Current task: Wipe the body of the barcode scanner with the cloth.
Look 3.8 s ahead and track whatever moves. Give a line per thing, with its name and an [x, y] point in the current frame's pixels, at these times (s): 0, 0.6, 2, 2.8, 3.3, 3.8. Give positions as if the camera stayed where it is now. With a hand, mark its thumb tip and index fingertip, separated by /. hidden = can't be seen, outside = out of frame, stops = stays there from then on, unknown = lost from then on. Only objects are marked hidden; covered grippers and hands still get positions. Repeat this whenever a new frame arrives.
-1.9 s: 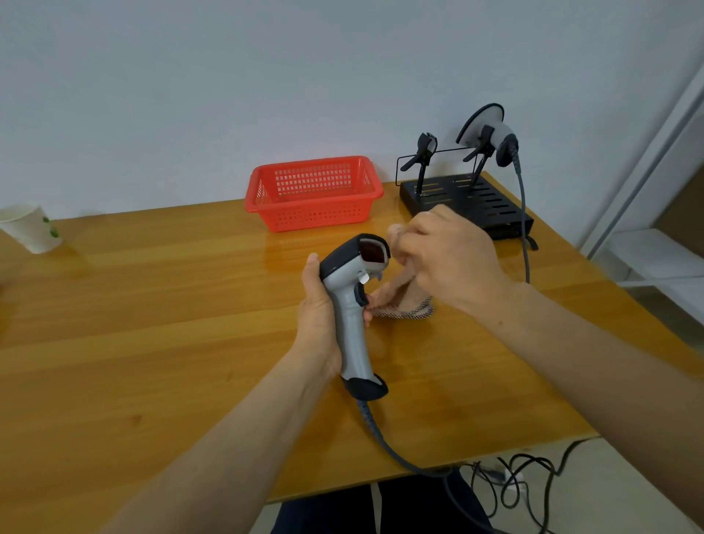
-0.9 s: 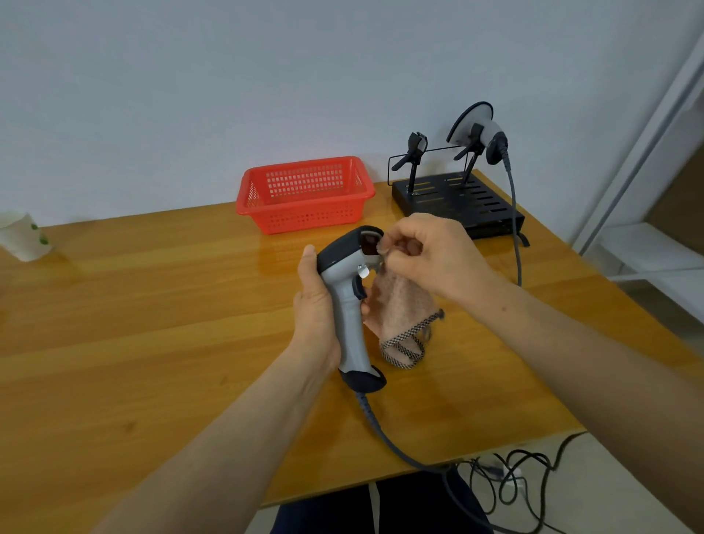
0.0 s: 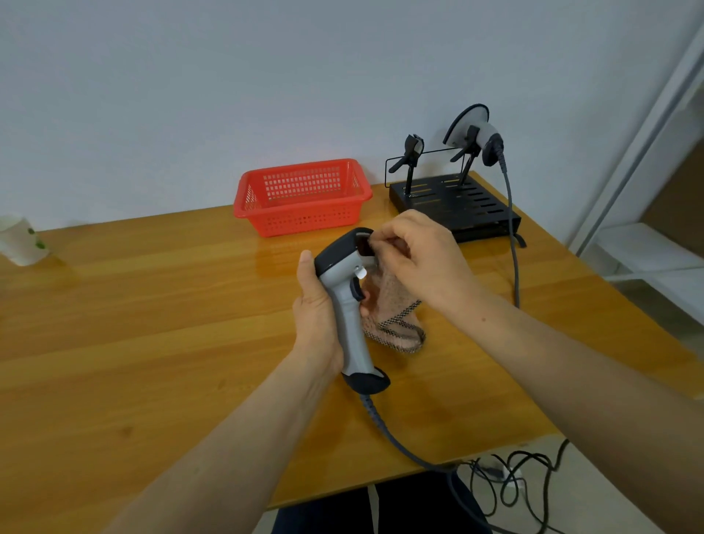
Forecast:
black scanner handle end cap: [366, 382] [360, 381] [364, 385] [356, 389] stops
left hand: [311, 248]/[362, 276] [307, 246]/[355, 274] [315, 246]/[357, 279] [313, 249]/[356, 284] [307, 253]/[352, 288] [307, 259]/[353, 289]
right hand: [375, 241]/[369, 239] [374, 251]/[364, 248] [380, 256]/[369, 257] [375, 259]/[366, 259] [405, 253]/[398, 250] [412, 364]/[404, 335]

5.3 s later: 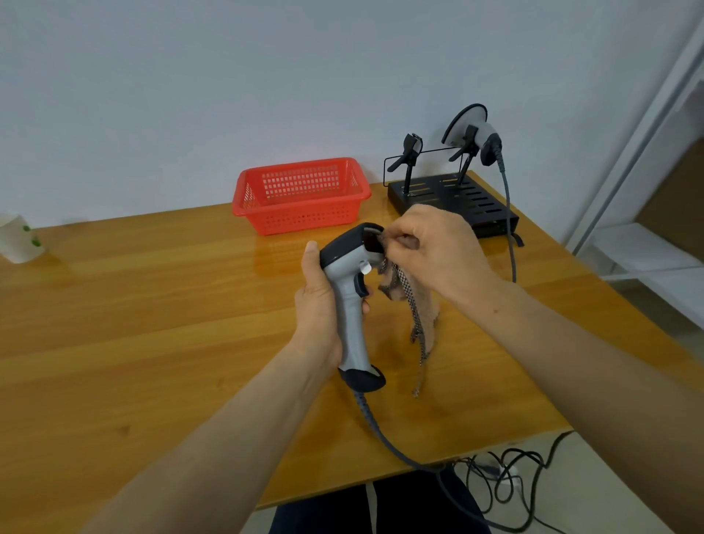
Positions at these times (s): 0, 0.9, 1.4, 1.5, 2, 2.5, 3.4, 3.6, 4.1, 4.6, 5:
pink cloth with checkered trim: [416, 305] [396, 282] [389, 289] [404, 305] [418, 286] [409, 294] [408, 297] [399, 309] [427, 299] [424, 303] [409, 281]
black scanner handle end cap: [362, 380] [361, 383] [361, 384] [358, 384] [358, 382] [360, 381] [371, 380] [360, 381] [372, 384] [376, 382] [374, 377]
left hand: [318, 239]/[364, 273] [318, 244]/[362, 280] [320, 241]/[365, 278] [315, 241]/[362, 276] [312, 239]/[360, 273] [320, 238]/[364, 274] [325, 238]/[375, 275] [321, 239]/[365, 278] [331, 242]/[374, 280] [324, 242]/[379, 274] [318, 236]/[373, 267]
right hand: [385, 240]/[379, 234] [378, 224]/[367, 224] [367, 243]/[357, 245] [381, 261]/[372, 264] [398, 241]/[389, 237] [392, 248]/[387, 247] [381, 229]/[379, 229] [375, 247]/[370, 245] [389, 234]/[384, 225] [403, 240]/[398, 233] [411, 239]/[410, 228]

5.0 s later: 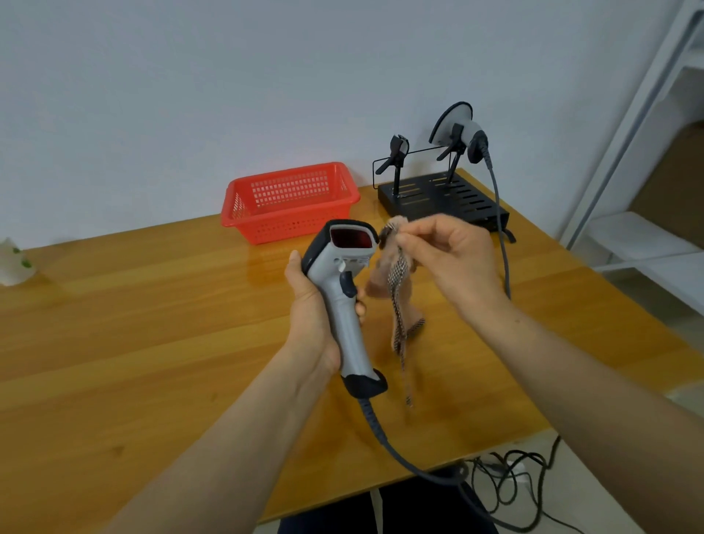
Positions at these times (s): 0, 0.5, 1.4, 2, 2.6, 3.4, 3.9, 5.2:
grey and black barcode scanner: [341, 297] [346, 308] [356, 315] [360, 319] [357, 300] [366, 308] [367, 305] [362, 286]
pink cloth with checkered trim: [397, 286] [402, 293] [405, 300] [423, 315] [412, 313] [423, 318] [415, 322] [412, 383]
black scanner handle end cap: [365, 385] [374, 401] [377, 404] [379, 409] [380, 387] [394, 396] [398, 392] [400, 365]
left hand: [303, 245]/[360, 274] [311, 257]/[368, 288] [325, 258]/[379, 298] [330, 263]/[382, 295] [327, 242]/[379, 273] [329, 260]/[386, 289] [326, 258]/[386, 285] [316, 248]/[375, 267]
right hand: [397, 243]/[395, 232] [392, 246]/[389, 219] [369, 246]/[369, 245] [402, 257]/[397, 252] [396, 262]/[394, 263] [402, 259]/[402, 253] [403, 262]/[404, 258] [365, 359]/[371, 338]

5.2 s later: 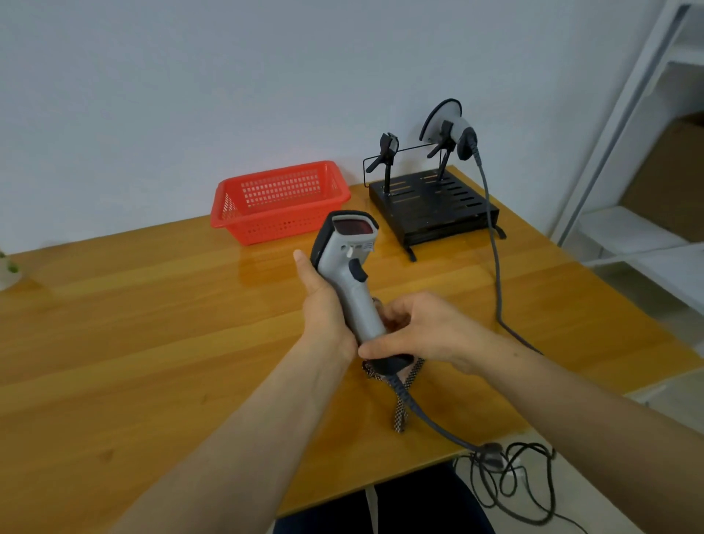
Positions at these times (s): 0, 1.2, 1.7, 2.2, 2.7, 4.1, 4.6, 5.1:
grey and black barcode scanner: [352, 284] [356, 286] [365, 290] [358, 267] [349, 278] [347, 276] [346, 267] [325, 283]
pink cloth with checkered trim: [403, 380] [407, 292] [389, 289] [410, 346] [407, 325] [421, 344] [417, 347] [423, 327]
black scanner handle end cap: [391, 362] [415, 353] [421, 355] [411, 331] [395, 336] [418, 366] [457, 401] [469, 422]
left hand: [305, 247]/[365, 265] [298, 237]/[350, 237] [319, 238]/[365, 244] [291, 216]/[343, 212] [314, 243]/[370, 272] [358, 250]/[368, 232] [346, 242]/[364, 227] [331, 255]/[339, 259]
right hand: [355, 357]/[362, 336] [388, 259]/[381, 243] [369, 264]/[368, 255] [388, 284]/[385, 297] [368, 301]/[372, 268] [383, 276]/[381, 289] [393, 279]/[394, 277] [418, 275]/[403, 260]

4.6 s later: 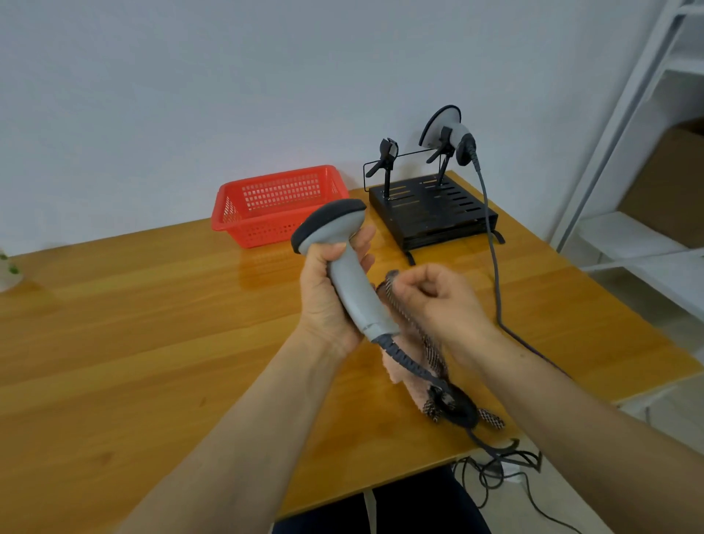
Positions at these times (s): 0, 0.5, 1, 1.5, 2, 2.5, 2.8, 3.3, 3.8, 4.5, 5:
grey and black barcode scanner: [344, 271] [323, 287] [335, 287] [336, 271] [333, 252] [334, 237] [331, 238] [331, 234] [336, 233] [334, 233] [337, 243]
pink cloth with checkered trim: [412, 350] [420, 331] [412, 367] stops
black scanner handle end cap: [454, 405] [466, 427] [456, 416] [440, 343] [422, 309] [413, 295] [409, 291] [404, 280] [411, 289] [401, 287] [400, 284]
left hand: [345, 246]/[363, 232] [330, 259]/[338, 263] [340, 255]/[349, 272] [342, 233]/[347, 253] [345, 216]/[339, 229] [349, 203]/[337, 213] [343, 203]/[336, 216] [342, 199]/[338, 213] [350, 198]/[343, 213] [346, 200]/[346, 215] [341, 205]/[339, 220]
right hand: [391, 283]/[392, 281] [416, 279]/[401, 264] [453, 472]/[452, 397] [433, 358]/[425, 337] [408, 330]/[410, 283] [396, 299]/[402, 272] [398, 320]/[399, 265] [403, 291]/[402, 250] [387, 322]/[383, 285] [377, 309]/[376, 287] [381, 279]/[385, 245]

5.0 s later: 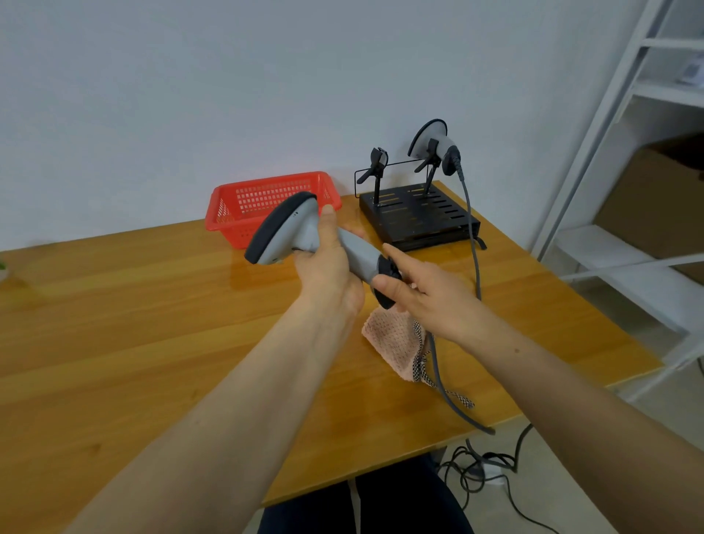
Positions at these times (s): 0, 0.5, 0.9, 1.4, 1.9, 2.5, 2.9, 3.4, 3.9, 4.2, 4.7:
grey and black barcode scanner: [329, 242] [328, 234] [327, 237] [331, 246] [330, 243] [360, 232] [421, 216] [435, 227] [411, 229] [409, 231] [406, 240]
pink cloth with checkered trim: [398, 339] [398, 339] [398, 339] [398, 339] [398, 339] [398, 339] [398, 339] [431, 265] [406, 236] [390, 268] [394, 244]
black scanner handle end cap: [387, 281] [389, 278] [386, 277] [387, 286] [386, 286] [400, 294] [452, 284] [464, 286] [434, 288] [435, 290] [431, 295]
left hand: [334, 206]/[331, 221] [341, 204]/[331, 218] [335, 205]/[330, 223] [341, 217]/[337, 229] [343, 216]/[336, 230] [379, 223]/[375, 230] [398, 284]/[395, 267] [396, 259]/[380, 257] [415, 283]/[427, 271] [381, 272]/[380, 257] [399, 272]/[396, 260]
right hand: [370, 274]/[374, 244] [368, 306]/[383, 244] [365, 302]/[361, 257] [376, 273]/[367, 263] [378, 260]/[363, 257] [393, 246]/[378, 259] [444, 236]/[418, 254] [458, 245]/[436, 259] [433, 242]/[410, 257] [432, 248]/[417, 264] [429, 250]/[411, 266]

